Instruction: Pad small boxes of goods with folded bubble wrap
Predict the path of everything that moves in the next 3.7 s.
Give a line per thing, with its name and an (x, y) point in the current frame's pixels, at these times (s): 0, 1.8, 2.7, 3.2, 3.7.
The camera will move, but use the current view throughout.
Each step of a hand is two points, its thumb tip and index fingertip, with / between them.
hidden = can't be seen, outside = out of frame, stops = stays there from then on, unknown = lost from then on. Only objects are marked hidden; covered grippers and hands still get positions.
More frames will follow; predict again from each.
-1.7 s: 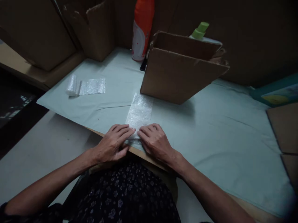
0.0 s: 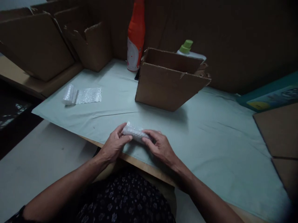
bubble wrap strip: (136, 133) (198, 125) (198, 125) hidden hidden
cardboard box with cracker packet: (169, 81) hidden (164, 107) (253, 136) (296, 132)
left hand: (132, 135)/(128, 124) (132, 120)/(139, 102) (150, 123)/(144, 106) (215, 124)/(214, 113) (254, 155)/(255, 132)

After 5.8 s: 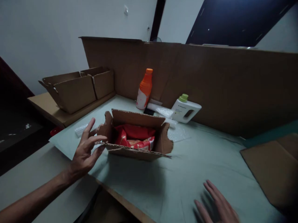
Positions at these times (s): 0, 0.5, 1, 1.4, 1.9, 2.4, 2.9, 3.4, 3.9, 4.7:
curled bubble wrap strip: (81, 131) (81, 131) (81, 131) (81, 131) (90, 139) (130, 159) (175, 201) (162, 182) (154, 173) (166, 212)
cardboard box with red packet: (136, 138) (176, 168) (176, 129) (176, 131) (174, 134) stops
left hand: (102, 145)/(105, 136) (138, 167)/(141, 156) (148, 136)/(148, 124) (145, 178)/(147, 160) (104, 166)/(107, 154) (144, 180)/(146, 181) (166, 203)/(170, 188) (121, 159)/(122, 153) (127, 176)/(134, 166) (142, 159)/(146, 153)
right hand: (198, 201)/(204, 182) (184, 199)/(188, 186) (183, 152)/(184, 144) (179, 159)/(180, 150) (163, 213)/(157, 192) (175, 211)/(169, 187) (187, 196)/(180, 178) (197, 189)/(196, 177) (180, 206)/(173, 188) outside

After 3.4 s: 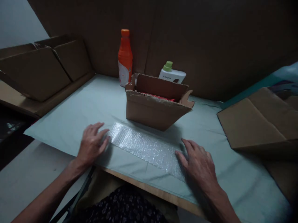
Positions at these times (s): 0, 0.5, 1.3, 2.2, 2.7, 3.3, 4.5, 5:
curled bubble wrap strip: (145, 149) (139, 145) (147, 170) (147, 153) (143, 153) (140, 152) (210, 118) (162, 103)
left hand: (107, 136)/(108, 131) (116, 150)/(122, 140) (128, 133)/(132, 127) (133, 161)/(137, 142) (134, 165)/(137, 150) (133, 153)/(134, 141) (136, 114)/(142, 112) (136, 114)/(142, 111)
right hand: (178, 149)/(179, 140) (163, 164)/(158, 152) (166, 221)/(154, 199) (155, 186)/(150, 171) (155, 172)/(151, 161) (148, 166)/(144, 158) (214, 117)/(208, 108) (135, 99)/(136, 99)

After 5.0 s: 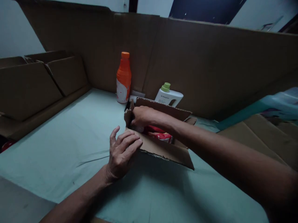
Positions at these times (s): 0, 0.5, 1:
curled bubble wrap strip: (166, 133) (136, 119) (136, 119)
cardboard box with red packet: (158, 133) (154, 129) (205, 166)
left hand: (136, 144)/(143, 141) (129, 138)/(118, 119) (162, 164)/(161, 149)
right hand: (134, 122)/(135, 122) (198, 154)/(198, 147) (223, 195)/(222, 191)

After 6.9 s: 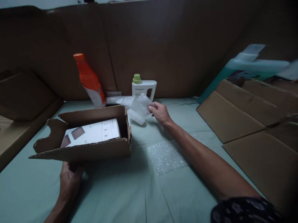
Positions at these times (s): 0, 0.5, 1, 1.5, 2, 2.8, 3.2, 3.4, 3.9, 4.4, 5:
cardboard box with white carton: (86, 138) (85, 139) (90, 148) (119, 123) stops
long bubble wrap strip: (139, 110) (195, 148) (195, 148) (195, 148) (164, 178) (147, 164) (128, 166) (124, 167) (129, 175) (126, 173) (124, 170)
right hand: (146, 105)/(146, 109) (221, 143)/(220, 136) (123, 157)/(124, 136) (157, 132)/(158, 122) (134, 183)/(126, 170) (181, 165)/(175, 154) (165, 140)/(161, 134) (148, 159)/(147, 156) (145, 138)/(145, 127) (141, 164)/(136, 152) (162, 165)/(166, 164)

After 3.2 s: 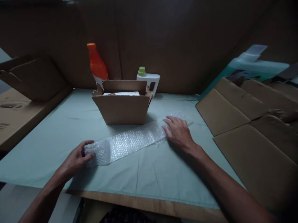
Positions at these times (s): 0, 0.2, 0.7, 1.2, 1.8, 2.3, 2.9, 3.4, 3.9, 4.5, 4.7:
long bubble wrap strip: (128, 142) (125, 143) (128, 151) (126, 149) (124, 149) (132, 195) (126, 171) (129, 162) (132, 157) (133, 159) (131, 160)
left hand: (96, 151)/(95, 144) (94, 150)/(91, 139) (102, 125)/(94, 110) (111, 152)/(112, 137) (86, 156)/(83, 151) (109, 138)/(112, 133) outside/(122, 191) (120, 186)/(119, 166) (119, 184)/(120, 170) (121, 173)/(121, 161) (122, 181)/(121, 164)
right hand: (162, 127)/(159, 122) (145, 140)/(144, 139) (144, 121)/(146, 113) (139, 141)/(135, 132) (157, 146)/(160, 146) outside outside/(136, 199) (138, 206)/(129, 201) (139, 191)/(133, 184) (139, 184)/(135, 176) (137, 182)/(132, 176)

